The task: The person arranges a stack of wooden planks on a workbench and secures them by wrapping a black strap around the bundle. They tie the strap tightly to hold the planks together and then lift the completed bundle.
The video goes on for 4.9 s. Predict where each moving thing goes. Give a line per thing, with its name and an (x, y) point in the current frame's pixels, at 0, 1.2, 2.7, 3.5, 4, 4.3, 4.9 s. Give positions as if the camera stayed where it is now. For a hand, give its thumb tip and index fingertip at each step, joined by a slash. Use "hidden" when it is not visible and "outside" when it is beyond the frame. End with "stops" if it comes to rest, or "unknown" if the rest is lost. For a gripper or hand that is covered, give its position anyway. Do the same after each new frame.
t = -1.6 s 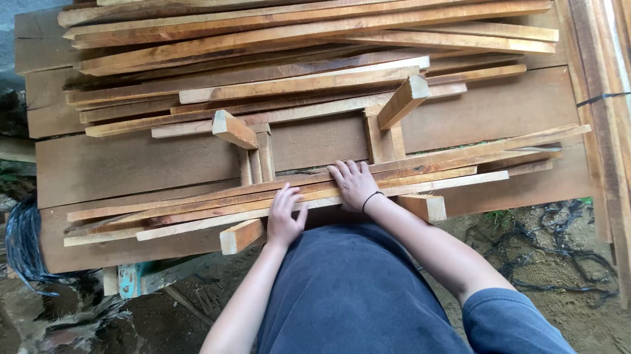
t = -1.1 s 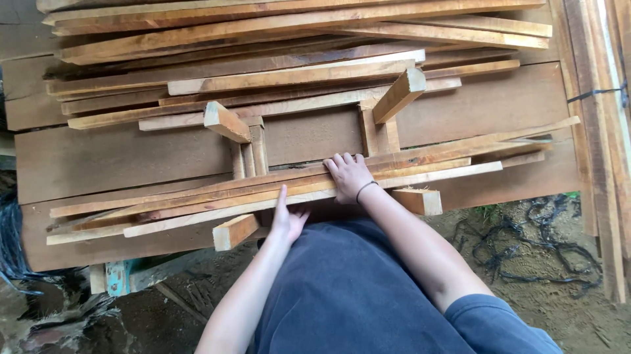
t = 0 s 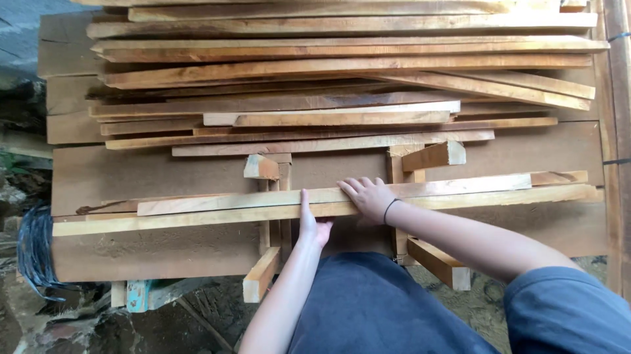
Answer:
long pale thin wooden plank: hidden hidden (331, 256) (328, 252) (331, 245) (324, 243) (329, 258)
thin orange-brown wooden plank: (325, 210) (336, 198) (351, 213) stops
whitish medium-length wooden plank: (334, 195) (339, 181) (337, 199) stops
orange wooden plank with dark pointed tip: (333, 194) (346, 191) (340, 210) stops
left hand: (301, 183)/(315, 196) (314, 201)/(315, 182) (317, 230)/(310, 238) (313, 235)/(307, 238) (316, 225)/(308, 233) (313, 229)/(307, 224) (325, 249)/(317, 240)
right hand: (361, 226)/(341, 183) (360, 181)/(362, 166) (352, 234)/(365, 244) (359, 240)/(364, 235) (356, 230)/(370, 232) (357, 233)/(365, 225) (358, 251)/(364, 236)

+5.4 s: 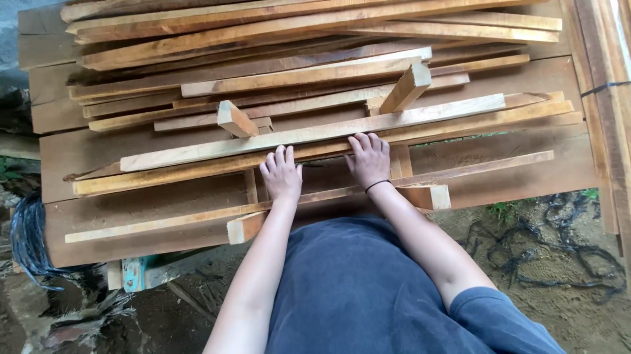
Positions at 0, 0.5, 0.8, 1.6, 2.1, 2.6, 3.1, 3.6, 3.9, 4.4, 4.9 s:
thin orange-brown wooden plank: (327, 150) (327, 155) (334, 177) (329, 177) (327, 176) (331, 189) (332, 186) (327, 182) (329, 191) (331, 185) (331, 185)
left hand: (299, 168)/(290, 148) (297, 171)/(290, 158) (308, 185)/(295, 178) (309, 190)/(291, 172) (308, 187)/(296, 179) (311, 182)/(300, 194) (301, 184)/(295, 195) (307, 188)/(297, 185) (303, 189)/(296, 195) (296, 168)/(294, 152) (302, 163)/(296, 152)
right hand: (347, 159)/(349, 138) (350, 161)/(351, 143) (345, 184)/(352, 166) (342, 184)/(354, 164) (342, 179)/(356, 169) (340, 177)/(355, 188) (343, 184)/(351, 183) (340, 182)/(347, 175) (342, 187)/(349, 187) (349, 162)/(352, 142) (344, 156)/(347, 143)

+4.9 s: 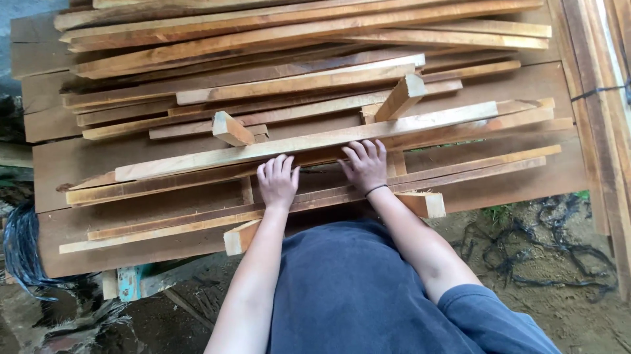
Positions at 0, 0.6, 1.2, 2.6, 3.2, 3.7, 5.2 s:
whitish medium-length wooden plank: (310, 142) (321, 180) (328, 203) stops
left hand: (299, 168)/(293, 157) (297, 192)/(295, 172) (308, 214)/(307, 204) (302, 216)/(302, 202) (302, 219)/(303, 198) (305, 216)/(304, 201) (286, 171)/(286, 156)
right hand: (341, 161)/(344, 148) (355, 184)/(353, 161) (358, 204)/(358, 194) (354, 203)/(349, 191) (363, 206)/(359, 185) (354, 205)/(345, 191) (339, 168)/(345, 147)

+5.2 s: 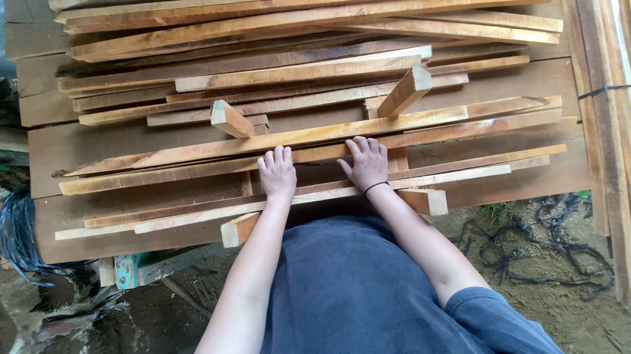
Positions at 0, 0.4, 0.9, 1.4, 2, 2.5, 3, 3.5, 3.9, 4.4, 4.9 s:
tan wooden plank with reddish knotted end: (314, 154) (318, 163) (318, 170) (321, 177) (321, 178) (320, 171) (323, 177) (323, 175) (325, 174) (323, 177) (322, 178)
left hand: (286, 164)/(286, 149) (302, 176)/(289, 155) (302, 175)/(293, 166) (302, 170)/(293, 176) (305, 172)/(296, 182) (301, 176)/(290, 168) (295, 171)/(292, 181) (299, 171)/(292, 171) (296, 170)/(294, 175) (295, 166)/(293, 178) (297, 168)/(293, 162)
right hand: (341, 163)/(348, 141) (338, 167)/(347, 152) (340, 172)/(348, 156) (337, 168)/(348, 167) (336, 169)/(348, 177) (339, 171)/(347, 159) (338, 166)/(346, 173) (340, 162)/(352, 166) (348, 160)/(355, 163) (347, 159)/(355, 166) (340, 162)/(344, 146)

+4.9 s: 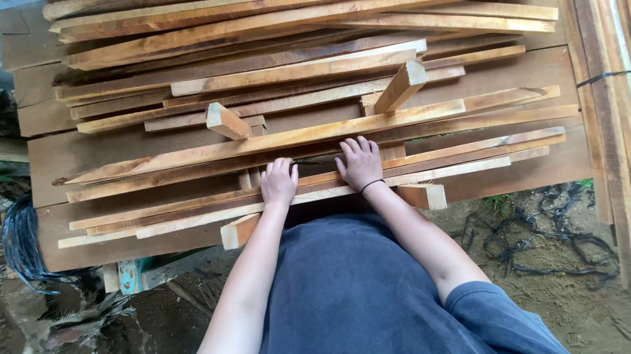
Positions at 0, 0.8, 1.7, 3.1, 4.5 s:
long brown wooden plank with tapered edge: (324, 148) (324, 144) (325, 144) (322, 161) (328, 160)
right hand: (338, 160)/(341, 143) (326, 147)/(328, 118) (329, 158)/(331, 146) (329, 164)/(335, 155) (336, 164)/(348, 153)

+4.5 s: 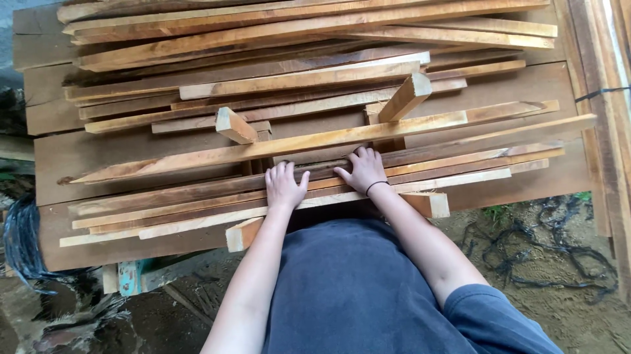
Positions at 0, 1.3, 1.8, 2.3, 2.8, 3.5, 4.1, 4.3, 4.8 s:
short yellowish pointed wooden plank: (304, 143) (304, 143) (304, 143) (304, 143) (302, 141) (317, 180) (322, 190) stops
left hand: (307, 174)/(292, 165) (308, 173)/(293, 162) (307, 173)/(295, 165) (298, 169)/(294, 180) (299, 161)/(281, 134) (310, 183)/(299, 173) (301, 174)/(297, 182) (303, 171)/(298, 166) (314, 173)/(298, 151)
right hand: (337, 171)/(350, 160) (337, 167)/(345, 153) (340, 171)/(347, 159) (337, 169)/(347, 174) (334, 151)/(345, 121) (345, 174)/(352, 166) (342, 179)/(353, 182) (341, 169)/(350, 171) (328, 153)/(335, 125)

